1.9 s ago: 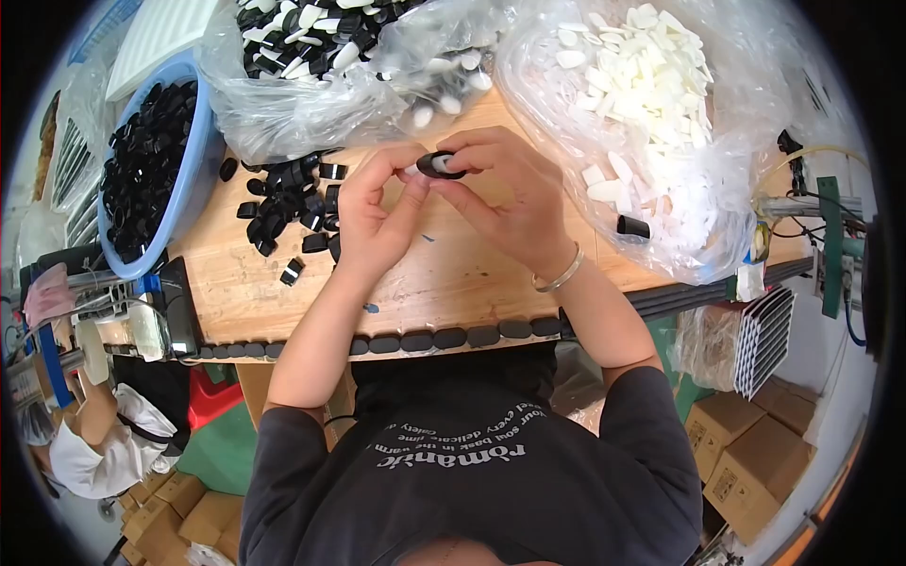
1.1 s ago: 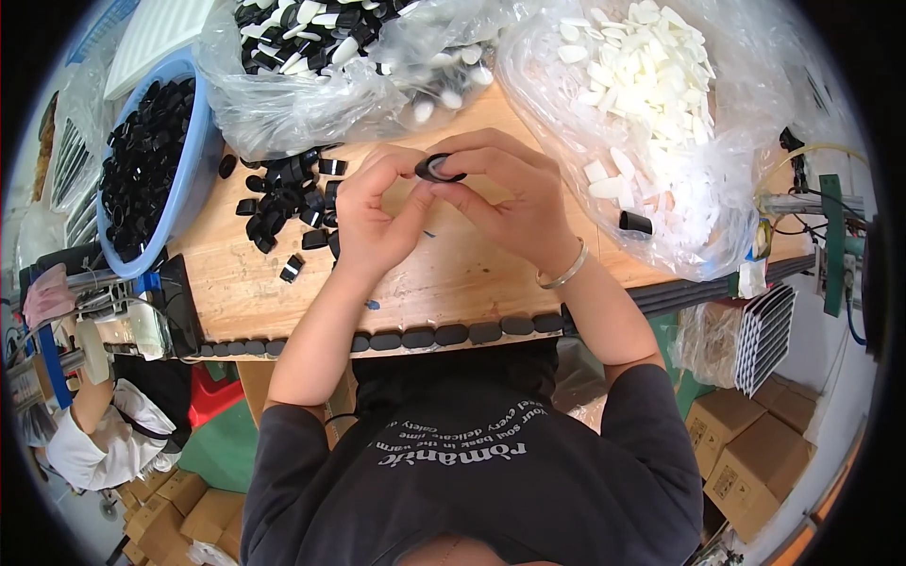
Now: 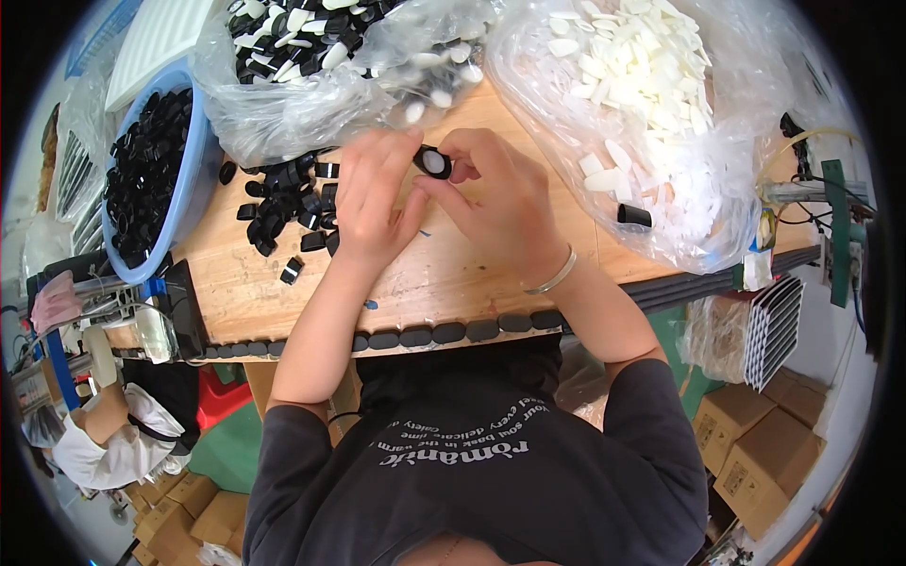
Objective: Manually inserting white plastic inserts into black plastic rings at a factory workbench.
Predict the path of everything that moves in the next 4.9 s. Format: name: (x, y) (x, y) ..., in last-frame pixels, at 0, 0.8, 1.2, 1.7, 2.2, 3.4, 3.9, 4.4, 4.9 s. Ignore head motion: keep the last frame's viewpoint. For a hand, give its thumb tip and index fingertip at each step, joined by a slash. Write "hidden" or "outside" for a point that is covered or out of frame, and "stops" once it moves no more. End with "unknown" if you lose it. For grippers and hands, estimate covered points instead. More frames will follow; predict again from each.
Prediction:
black oval plastic ring: (432, 161) (400, 147) (386, 154) (427, 177) (431, 185) (420, 176) (420, 175) (416, 173) (424, 175)
white plastic insert: (433, 163) (399, 148) (386, 154) (426, 177) (429, 185) (421, 176) (422, 174) (416, 173) hidden
left hand: (420, 175)/(418, 135) (413, 165)/(389, 122) (401, 174)/(376, 126) (436, 194)/(419, 150) (440, 197)/(421, 156) (419, 189)/(404, 146) (429, 190)/(413, 150) (427, 188)/(410, 148) (427, 188)/(419, 150)
right hand: (421, 179)/(447, 149) (480, 120)/(487, 108) (668, 120)/(667, 117) (641, 188)/(644, 178) (597, 145)/(596, 126) (444, 184)/(437, 152) (434, 185)/(425, 163) (420, 186)/(413, 166) (421, 177)/(417, 170)

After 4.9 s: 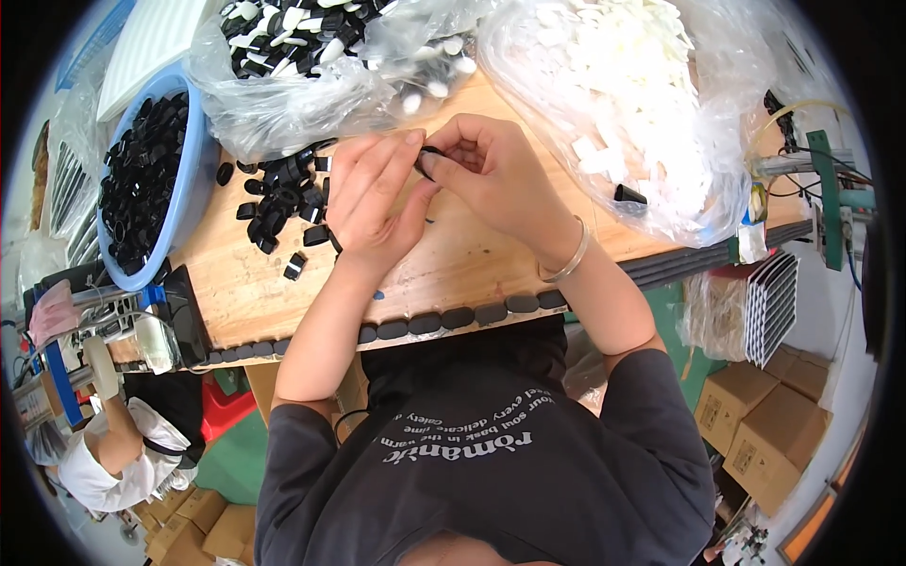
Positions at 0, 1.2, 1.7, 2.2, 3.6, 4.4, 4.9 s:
black oval plastic ring: (426, 161) (418, 144) (439, 159) (458, 112) hidden hidden hidden
white plastic insert: hidden (426, 141) (426, 131) (426, 122) hidden hidden hidden
white plastic insert: hidden hidden hidden hidden hidden (580, 90) (441, 136)
left hand: (429, 174)/(422, 135) (425, 161)/(411, 120) (441, 175)/(436, 133) (418, 147)/(410, 121) (350, 207)/(344, 181) (390, 180)/(383, 158) (412, 181)/(405, 152)
right hand: (422, 164)/(418, 157) (431, 138)/(434, 138) (439, 155)/(432, 158) (453, 126)/(442, 114) (639, 113)/(640, 101) (563, 91)/(567, 84) (443, 142)/(436, 129)

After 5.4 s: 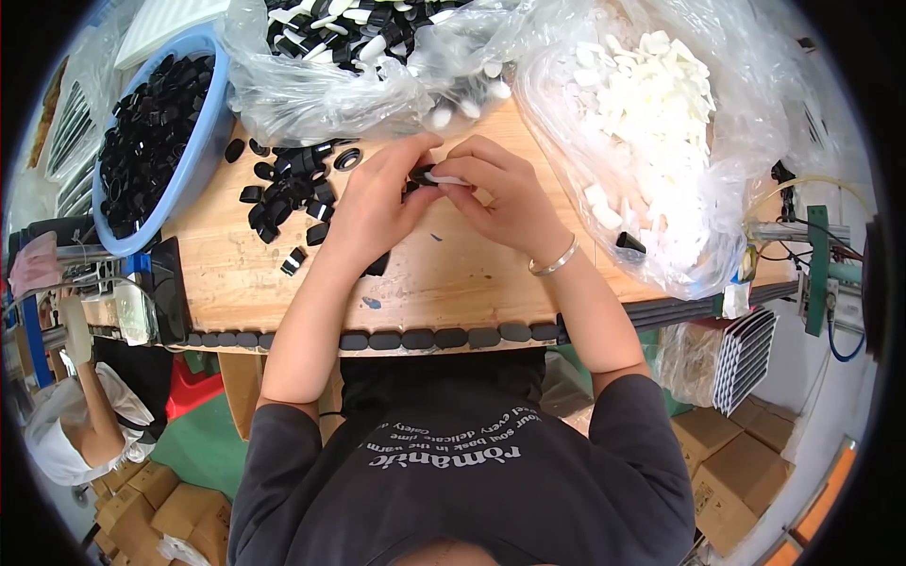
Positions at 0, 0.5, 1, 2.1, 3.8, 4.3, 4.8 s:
black oval plastic ring: (422, 177) (447, 151) (449, 152) (442, 165) (444, 155) stops
white plastic insert: (447, 178) (471, 156) (473, 158) (447, 161) (450, 154) stops
left hand: (434, 190)/(436, 137) (422, 164)/(429, 145) (431, 166)/(430, 160) (423, 174)/(433, 155) (433, 169)/(441, 147) stops
right hand: (448, 186)/(437, 174) (453, 160)/(437, 141) (445, 170)/(443, 143) (442, 182)/(459, 161) (455, 178)/(458, 160) stops

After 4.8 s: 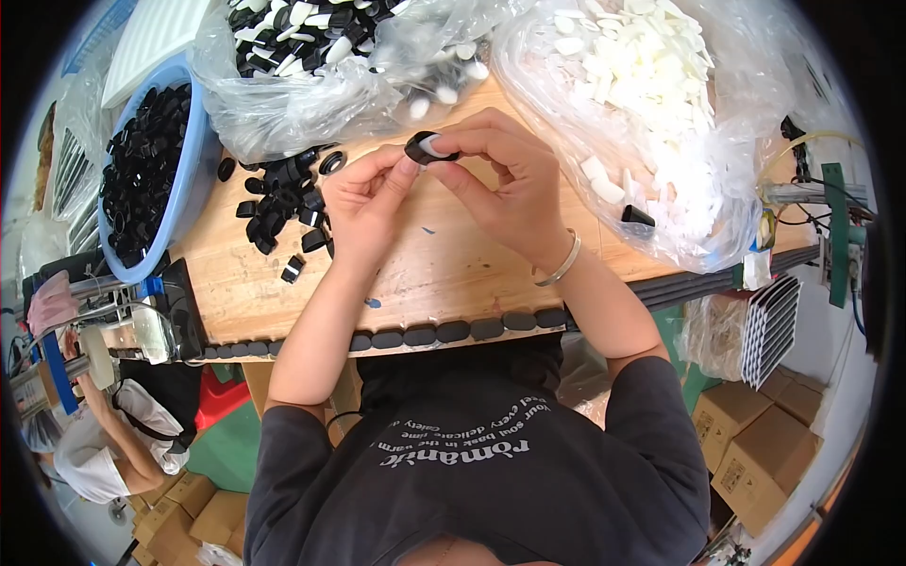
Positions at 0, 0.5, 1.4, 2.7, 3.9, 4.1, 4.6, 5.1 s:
black oval plastic ring: (425, 147) (419, 163) (423, 160) (423, 157) (377, 143) (400, 153) (418, 171) (434, 170)
white plastic insert: (430, 144) (420, 162) (425, 160) (424, 156) (377, 143) (400, 153) (418, 171) (438, 170)
left hand: (411, 162)/(415, 145) (409, 171)/(413, 154) (419, 171)/(420, 148) (418, 171)/(415, 146) (395, 164)/(366, 122) (408, 173)/(382, 126) (424, 189)/(406, 140) (433, 184)/(426, 146)
right hand: (435, 169)/(430, 146) (430, 176)/(425, 163) (432, 173)/(432, 153) (435, 171)/(434, 152) (669, 156)/(668, 151) (640, 194)/(644, 190) (610, 160)/(606, 142) (474, 178)/(467, 169)

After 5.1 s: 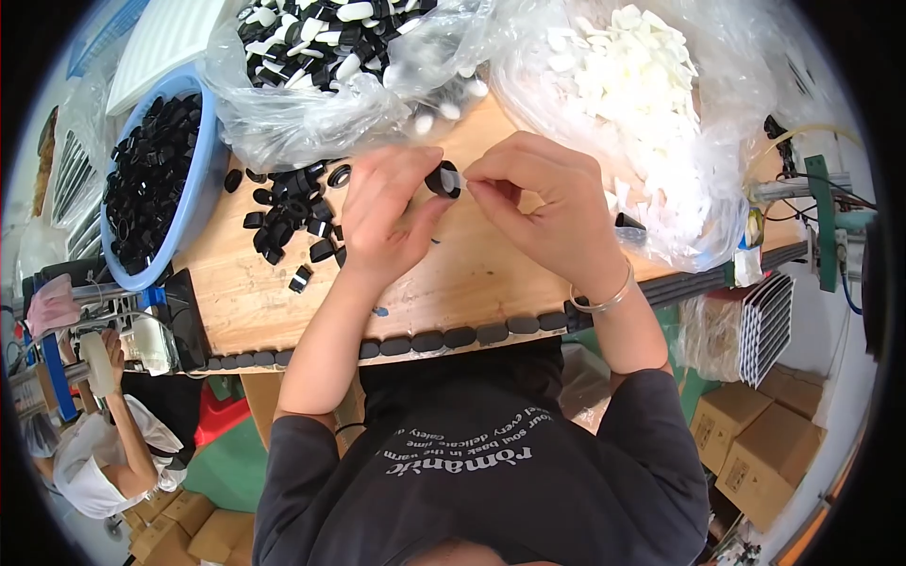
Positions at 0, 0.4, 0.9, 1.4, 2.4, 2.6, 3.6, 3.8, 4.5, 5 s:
black oval plastic ring: (443, 180) (447, 182) (437, 178) (438, 178) (417, 168) (437, 179) (411, 166) (415, 167) (416, 163) (437, 177)
white plastic insert: (447, 180) (444, 179) (440, 177) (441, 176) (416, 167) (435, 179) (410, 166) (415, 167) (420, 157) (415, 155)
left hand: (442, 193)/(437, 157) (447, 198)/(441, 160) (443, 195)/(431, 156) (440, 192)/(433, 154) (427, 188)/(406, 144) (438, 197)/(432, 155) (427, 189)/(403, 138) (431, 188)/(410, 143) (422, 179)/(410, 145) (438, 194)/(430, 153)
right hand: (482, 186)/(475, 177) (467, 184)/(464, 176) (460, 188)/(453, 147) (441, 186)/(434, 165) (620, 176)/(617, 166) (645, 191)/(642, 185) (546, 91)/(551, 89) (535, 86)/(540, 84) (435, 169)/(441, 167) (434, 172)/(424, 154)

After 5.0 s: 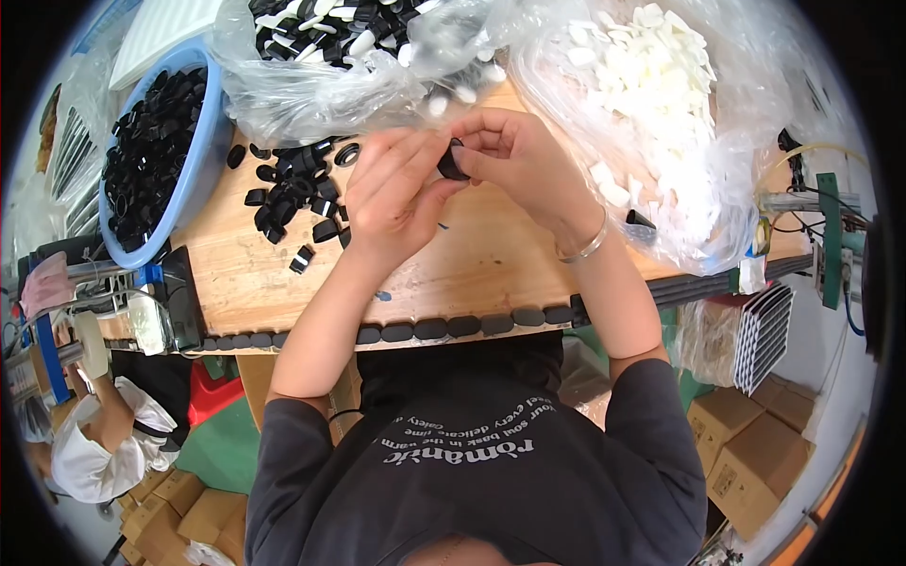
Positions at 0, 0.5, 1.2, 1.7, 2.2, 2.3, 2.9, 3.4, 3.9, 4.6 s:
black oval plastic ring: (452, 160) (457, 115) (469, 131) (502, 99) (502, 103) (510, 97) (531, 90) (483, 81) (536, 92) hidden
white plastic insert: (430, 135) (425, 132) (448, 142) (475, 111) (481, 113) (491, 103) (510, 97) (463, 93) (508, 84) hidden
left hand: (451, 177)/(447, 134) (439, 148)/(433, 108) (445, 142)/(449, 150) (472, 135)/(469, 143) (500, 156)/(488, 169) (500, 151)/(487, 168) (516, 194)/(501, 175) (522, 194)/(506, 177) (514, 195)/(518, 191) (508, 238)/(507, 223)
right hand: (449, 155)/(439, 136) (451, 128)/(444, 103) (469, 142)/(459, 118) (504, 102)/(492, 86) (508, 101)/(492, 89) (518, 97)/(501, 85) (530, 89)/(524, 82) (479, 74)/(482, 68) (530, 87)/(532, 80) outside

